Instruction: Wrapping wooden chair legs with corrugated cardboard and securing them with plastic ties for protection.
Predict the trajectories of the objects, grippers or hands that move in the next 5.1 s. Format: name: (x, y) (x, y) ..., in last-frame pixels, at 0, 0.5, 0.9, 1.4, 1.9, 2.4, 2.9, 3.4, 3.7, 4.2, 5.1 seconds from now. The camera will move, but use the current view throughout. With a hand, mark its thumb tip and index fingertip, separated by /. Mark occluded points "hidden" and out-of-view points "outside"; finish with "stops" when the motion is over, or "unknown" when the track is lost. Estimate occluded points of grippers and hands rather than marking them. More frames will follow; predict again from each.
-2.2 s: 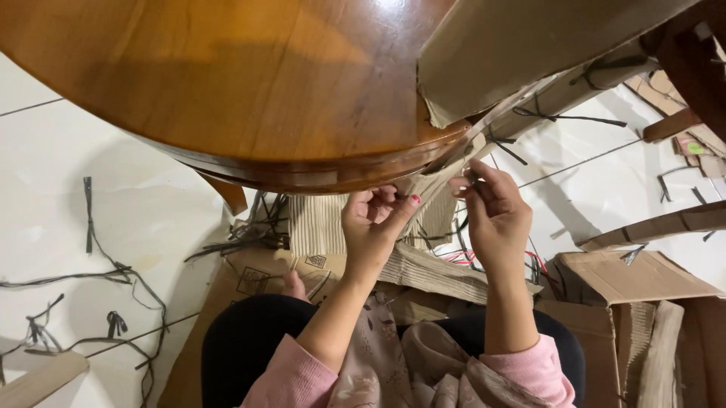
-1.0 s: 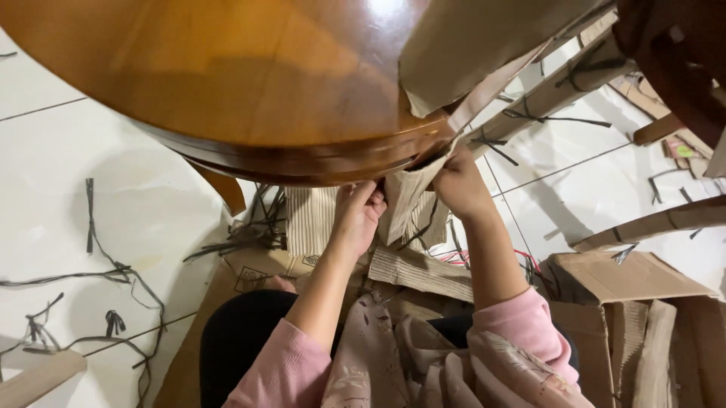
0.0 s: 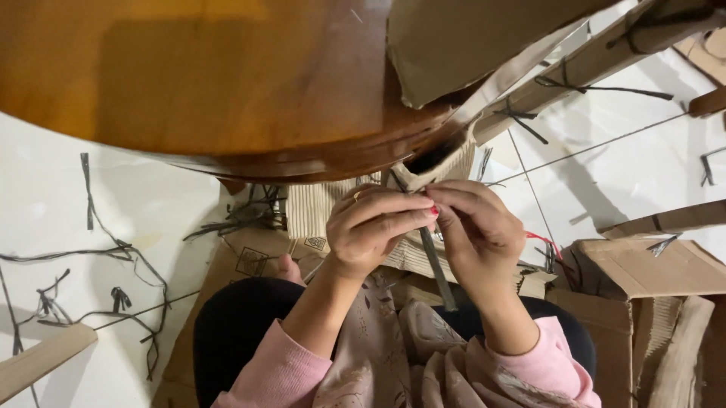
long black plastic tie: (425, 227) (455, 170) (426, 208) (427, 196) (419, 198) (415, 198) (415, 207) (391, 205) (398, 194) (412, 173) (436, 174)
left hand: (432, 214)/(437, 213) (434, 185)/(438, 169) (424, 197)/(440, 183) (430, 191)/(429, 176) (407, 202)/(413, 197) (405, 206)/(413, 200) (406, 220)/(410, 229) (378, 205)/(380, 204) (380, 194)/(387, 199) (372, 184)/(379, 184) (420, 177)/(418, 181)
right hand: (431, 203)/(431, 197) (465, 220)/(470, 214) (447, 233)/(443, 214) (446, 210)/(420, 207) (443, 198)/(433, 208) (440, 199)/(440, 202) (453, 191)/(449, 196) (421, 252)/(415, 258) (447, 241)/(446, 227) (473, 162)/(465, 172) (452, 251)/(445, 256)

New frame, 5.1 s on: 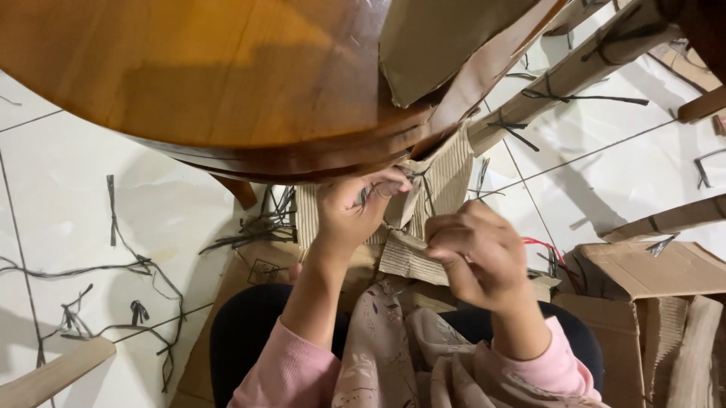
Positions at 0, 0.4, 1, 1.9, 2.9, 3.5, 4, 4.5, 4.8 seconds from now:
long black plastic tie: (417, 177) (408, 189) (401, 180) (404, 183) (396, 183) (427, 169) (410, 180) stops
short black plastic tie: hidden hidden hidden hidden hidden hidden (468, 213) (470, 202) (494, 180)
left hand: (406, 181)/(404, 185) (403, 192)/(413, 185) (404, 182)/(399, 179) (397, 202)/(379, 199) (364, 193)/(330, 182) (374, 175)/(364, 169) (445, 291)/(433, 276) (432, 270)/(424, 257) (427, 261)/(416, 250)
right hand: (433, 245)/(428, 251) (391, 243)/(387, 244) (424, 192)/(405, 198) (406, 197)/(406, 201) (408, 195)/(407, 200) (482, 189)/(499, 170) (474, 228)/(480, 225) (476, 215)/(478, 215) (497, 195)/(496, 195)

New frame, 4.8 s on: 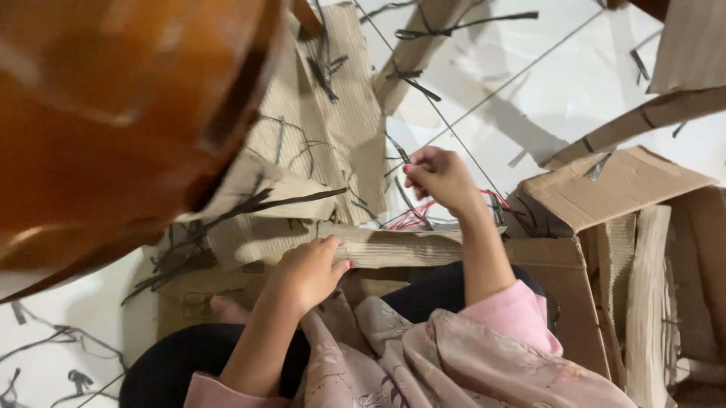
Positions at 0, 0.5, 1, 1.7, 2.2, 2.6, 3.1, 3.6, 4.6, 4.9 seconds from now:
short black plastic tie: (400, 153) (366, 171) (322, 195) (291, 237) (276, 235) (273, 236) (270, 237) (251, 244) (272, 221) (247, 237)
left hand: (342, 263)/(335, 249) (250, 221)/(231, 202) (242, 249)/(247, 241) (277, 246)/(293, 237) (267, 243)/(280, 242) (269, 252)/(280, 255) (255, 241)/(266, 237) (223, 214)/(236, 224) (281, 232)/(284, 237) (228, 221)/(239, 233)
right hand: (409, 168)/(410, 167) (320, 171)/(309, 172) (318, 191)/(324, 192) (285, 263)/(277, 265) (293, 231)/(289, 236) (290, 231)/(287, 232) (288, 221)/(279, 235) (260, 275)/(265, 279) (279, 242)/(286, 255) (256, 273)/(272, 280)

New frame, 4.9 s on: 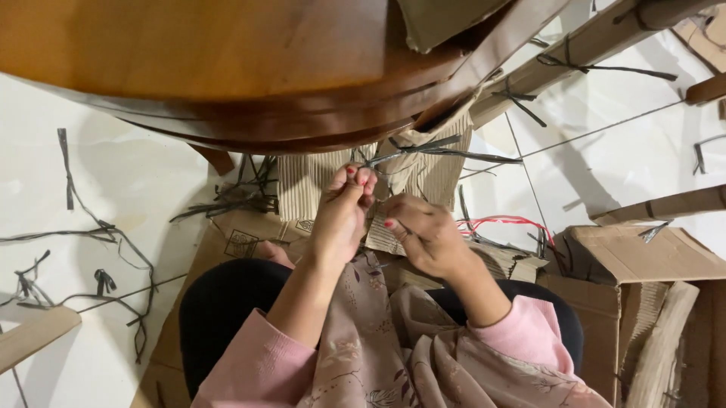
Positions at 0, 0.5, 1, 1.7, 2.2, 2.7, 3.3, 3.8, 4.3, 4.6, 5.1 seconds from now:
short black plastic tie: (385, 184) (405, 175) (402, 188) (398, 188) (397, 179) (394, 180) (399, 179) (396, 179) (403, 167) stops
left hand: (355, 166)/(363, 180) (380, 166)/(378, 189) (393, 188)/(394, 177) (404, 191)/(397, 183) (391, 185)/(389, 180) (392, 188)/(392, 186) (390, 189)/(390, 179) (383, 186)/(380, 180) (379, 192)/(361, 163) (392, 181)/(375, 175) (401, 184)/(381, 190)
right hand: (392, 217)/(395, 230) (420, 185)/(421, 204) (397, 216)/(407, 230) (408, 190)/(414, 181) (397, 192)/(403, 185) (395, 189)/(396, 185) (399, 184)/(411, 172) (395, 191)/(408, 176) (408, 198)/(425, 159) (375, 187)/(387, 187) (385, 191)/(400, 177)

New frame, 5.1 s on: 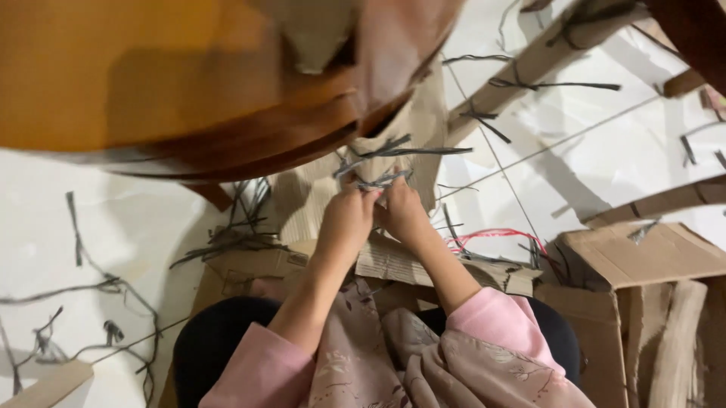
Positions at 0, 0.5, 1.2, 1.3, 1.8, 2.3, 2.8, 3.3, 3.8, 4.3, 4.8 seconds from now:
black plastic tie: (449, 224) (474, 208) (505, 184) (499, 189) (463, 214) (427, 189) (388, 202) (391, 208) (392, 209) (407, 222) (398, 214)
corrugated cardboard leg sleeve: (378, 170) (394, 160) stops
left hand: (383, 196)/(366, 204) (434, 261)/(436, 247) (464, 238)/(456, 210) (465, 234)/(460, 223) (418, 228)/(422, 226) (351, 178)/(345, 155) (357, 181)/(358, 165) (361, 188)/(359, 171) (361, 209)/(361, 204) (392, 228)/(387, 224) (390, 200)/(378, 195)
right hand: (373, 205)/(387, 190) (479, 229)/(483, 221) (474, 208)/(471, 203) (466, 214)/(465, 205) (477, 210)/(469, 211) (443, 158)/(443, 154) (409, 173)/(397, 166) (405, 177)/(395, 172) (404, 182)/(399, 177) (403, 206)/(398, 208) (394, 222)/(393, 213)

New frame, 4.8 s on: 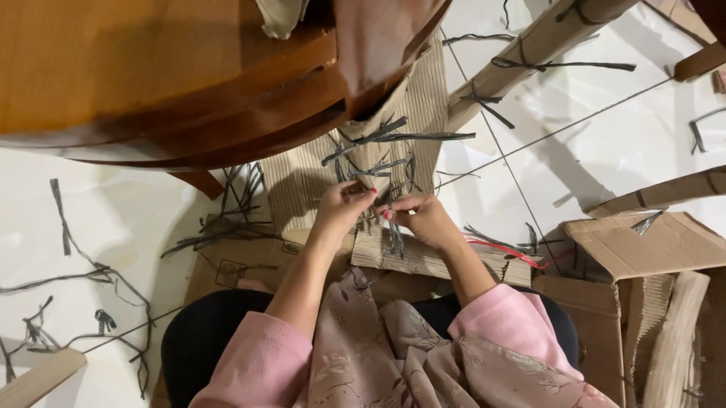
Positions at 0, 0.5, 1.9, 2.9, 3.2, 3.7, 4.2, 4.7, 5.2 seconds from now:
black plastic tie: (383, 211) (384, 200) (373, 196) (393, 193) (387, 202) (390, 198) (383, 202) (383, 195) (381, 192)
left hand: (379, 197)/(369, 191) (375, 200)/(376, 191) (345, 189)/(357, 195) (381, 193)/(382, 193) (386, 194)/(376, 187) (389, 193)/(380, 186) (380, 200)/(376, 188) (381, 191)/(376, 198) (386, 198)/(381, 196)
right hand: (383, 219)/(383, 210) (385, 198)/(388, 204) (396, 205)/(394, 198) (415, 201)/(413, 197) (394, 218)/(392, 213) (403, 190)/(403, 180) (386, 200)/(387, 194) (383, 198)/(385, 189) (385, 191)/(387, 187)

